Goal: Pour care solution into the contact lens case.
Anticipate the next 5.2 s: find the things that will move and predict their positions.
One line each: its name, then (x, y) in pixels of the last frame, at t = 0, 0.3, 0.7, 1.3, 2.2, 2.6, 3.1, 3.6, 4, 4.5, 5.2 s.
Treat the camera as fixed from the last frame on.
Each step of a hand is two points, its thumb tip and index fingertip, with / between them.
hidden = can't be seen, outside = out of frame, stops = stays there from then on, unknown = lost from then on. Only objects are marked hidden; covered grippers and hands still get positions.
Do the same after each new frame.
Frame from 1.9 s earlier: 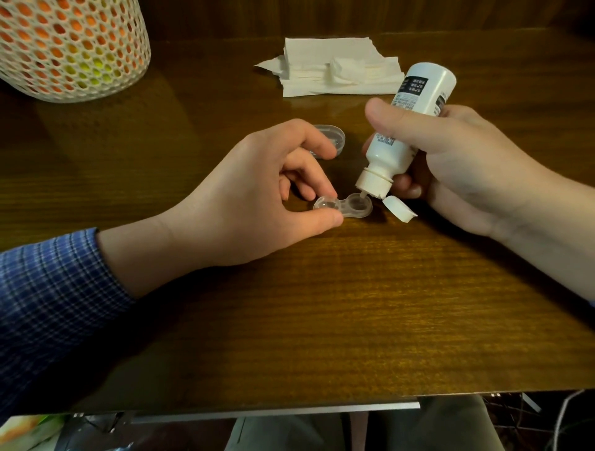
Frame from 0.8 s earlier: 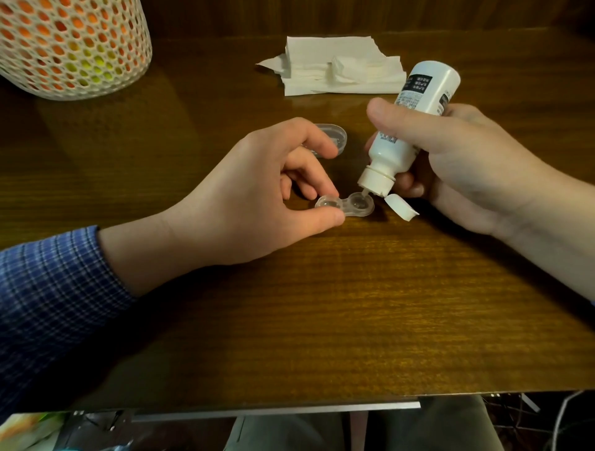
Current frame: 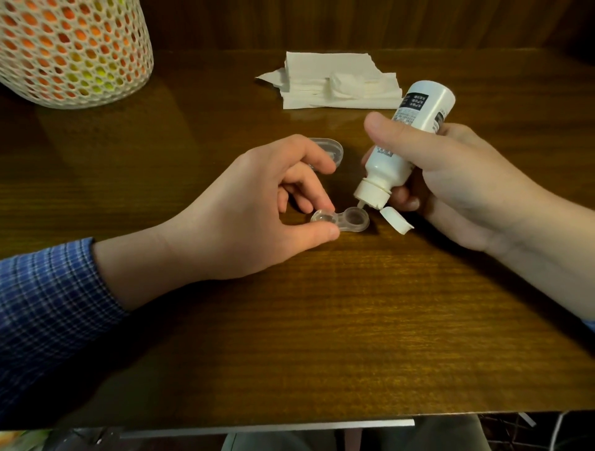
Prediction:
white care solution bottle: (405, 141) (408, 137) (405, 142) (405, 144) (405, 143) (406, 141) (425, 131) (441, 128) (433, 137) (415, 149) (415, 150)
clear two-well contact lens case: (340, 220) (341, 218) (341, 221) (340, 220) (340, 220) (340, 220) (340, 223) (363, 232) (371, 224) (360, 222) (360, 223)
left hand: (346, 226)/(339, 165) (344, 223)/(337, 166) (345, 228)/(339, 166) (345, 229)/(339, 165) (345, 228)/(339, 166) (346, 228)/(339, 165) (348, 248)/(347, 171) (355, 245)/(354, 184) (383, 234)/(385, 159) (369, 229)/(367, 165) (369, 229)/(366, 171)
right hand: (363, 115)/(366, 143) (369, 106)/(367, 142) (365, 120)/(364, 145) (362, 119)/(365, 142) (363, 119)/(368, 143) (362, 117)/(367, 141) (392, 91)/(386, 133) (415, 81)/(405, 120) (401, 94)/(386, 135) (375, 124)/(376, 152) (371, 129)/(378, 155)

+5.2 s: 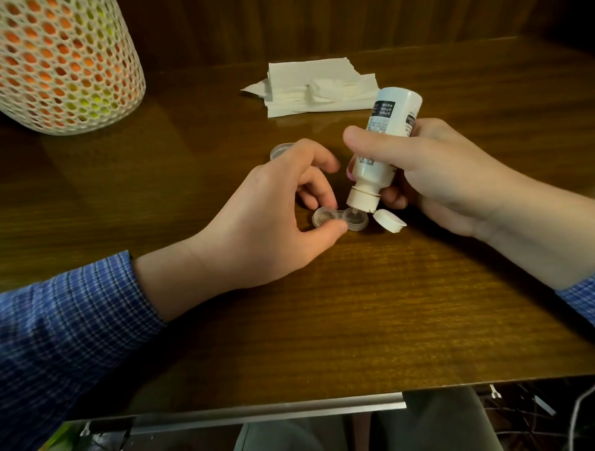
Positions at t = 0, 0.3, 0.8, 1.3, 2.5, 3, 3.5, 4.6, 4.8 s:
right hand: (340, 130)/(352, 154) (341, 129)/(352, 153) (340, 131)/(352, 152) (342, 131)/(351, 153) (342, 126)/(350, 150) (352, 117)/(357, 138) (351, 117)/(356, 139) (349, 120)/(357, 139) (348, 121)/(356, 140)

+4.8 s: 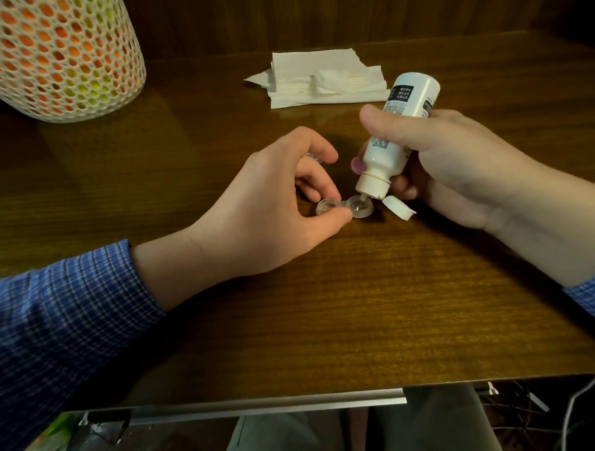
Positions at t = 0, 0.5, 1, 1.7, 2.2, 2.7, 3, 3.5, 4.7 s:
white care solution bottle: (397, 132) (395, 135) (395, 135) (394, 135) (395, 136) (395, 136) (406, 121) (422, 104) (384, 84)
left hand: (355, 210)/(341, 155) (352, 215)/(341, 159) (351, 215)/(342, 159) (352, 215)/(341, 159) (353, 215)/(342, 158) (352, 215)/(341, 159) (352, 215)/(343, 158) (403, 202)/(369, 84) (378, 47)/outside
right hand: (355, 111)/(361, 132) (351, 117)/(361, 136) (351, 115)/(361, 131) (351, 113)/(360, 135) (351, 116)/(360, 137) (350, 116)/(359, 136) (375, 71)/(366, 131) (426, 38)/(391, 79) (398, 53)/(368, 119)

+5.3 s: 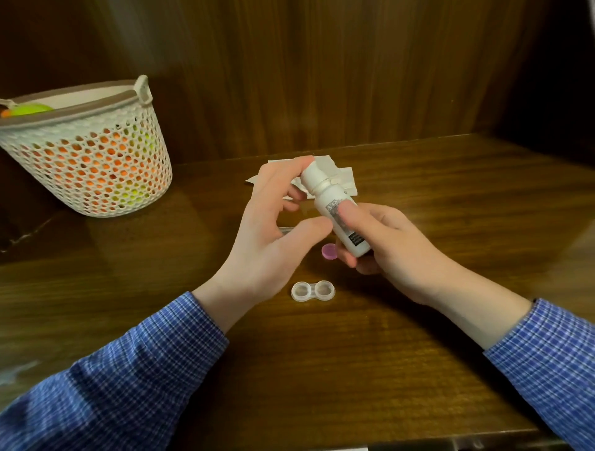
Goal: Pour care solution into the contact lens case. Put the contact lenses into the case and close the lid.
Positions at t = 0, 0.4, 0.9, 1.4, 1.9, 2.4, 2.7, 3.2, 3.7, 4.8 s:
white care solution bottle: (337, 208) (418, 173) (468, 176) stops
pink lens case cap: hidden (363, 245) (363, 245) (363, 245) (365, 244) (342, 254) (321, 282) (320, 288) stops
left hand: (326, 216)/(322, 164) (427, 179)/(434, 127) (454, 180)/(485, 129) (304, 216)/(318, 192) (309, 306)/(313, 246) (309, 305)/(314, 246) (306, 298)/(310, 246) stops
right hand: (337, 202)/(326, 233) (399, 186)/(405, 165) (449, 186)/(470, 169) (383, 231)/(379, 212) (361, 248)/(351, 238) (340, 263)/(336, 248) (320, 293)/(324, 286) (317, 297)/(316, 287) (316, 299)/(317, 291) (312, 299)/(325, 294)

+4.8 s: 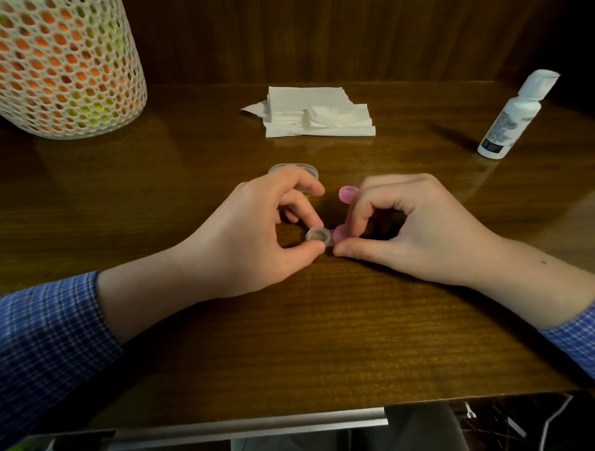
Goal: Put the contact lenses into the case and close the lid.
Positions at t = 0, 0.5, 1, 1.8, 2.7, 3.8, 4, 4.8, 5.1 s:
clear two-well contact lens case: (331, 237) (331, 238) (330, 237) (331, 238) (330, 236) (327, 230) (323, 230) stops
pink lens case cap: (344, 234) (345, 236) (343, 236) (341, 237) (337, 233) (328, 218) (318, 219) (306, 227) (305, 229)
left hand: (328, 242)/(329, 187) (328, 243)/(327, 188) (327, 243)/(326, 190) (328, 245)/(327, 194) (326, 244)/(320, 198) (310, 241)/(316, 165) (315, 239)/(314, 172) (322, 232)/(316, 161) (322, 233)/(315, 167)
right hand: (336, 245)/(350, 241) (335, 250)/(343, 241) (342, 249)/(348, 250) (338, 250)/(344, 252) (334, 247)/(345, 249) (345, 236)/(341, 218) (342, 248)/(325, 207) (365, 199)/(359, 166) (338, 204)/(337, 170)

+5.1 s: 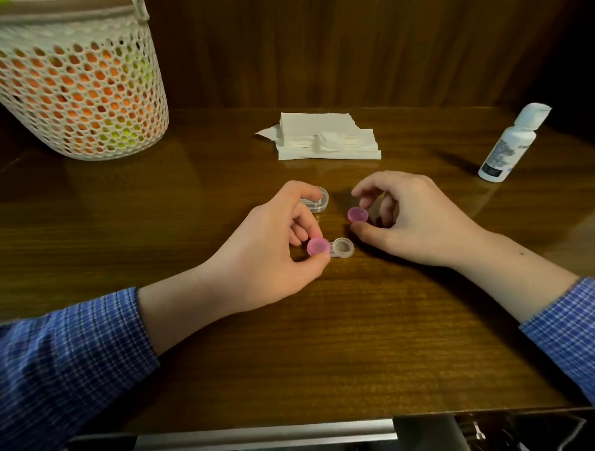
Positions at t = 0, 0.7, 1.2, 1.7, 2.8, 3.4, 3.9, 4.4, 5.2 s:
pink lens case cap: (358, 215) (362, 208) (350, 226) (342, 244) (342, 245) (338, 249) (337, 248) stops
left hand: (333, 252)/(327, 191) (330, 255)/(329, 197) (327, 254)/(331, 246) stops
right hand: (348, 224)/(347, 193) (358, 216)/(346, 206) (351, 240)/(351, 231) (340, 258)/(343, 254) (334, 259)/(348, 254) (338, 258)/(335, 252) (329, 261)/(337, 258) (325, 260)/(334, 257) (329, 263)/(329, 260)

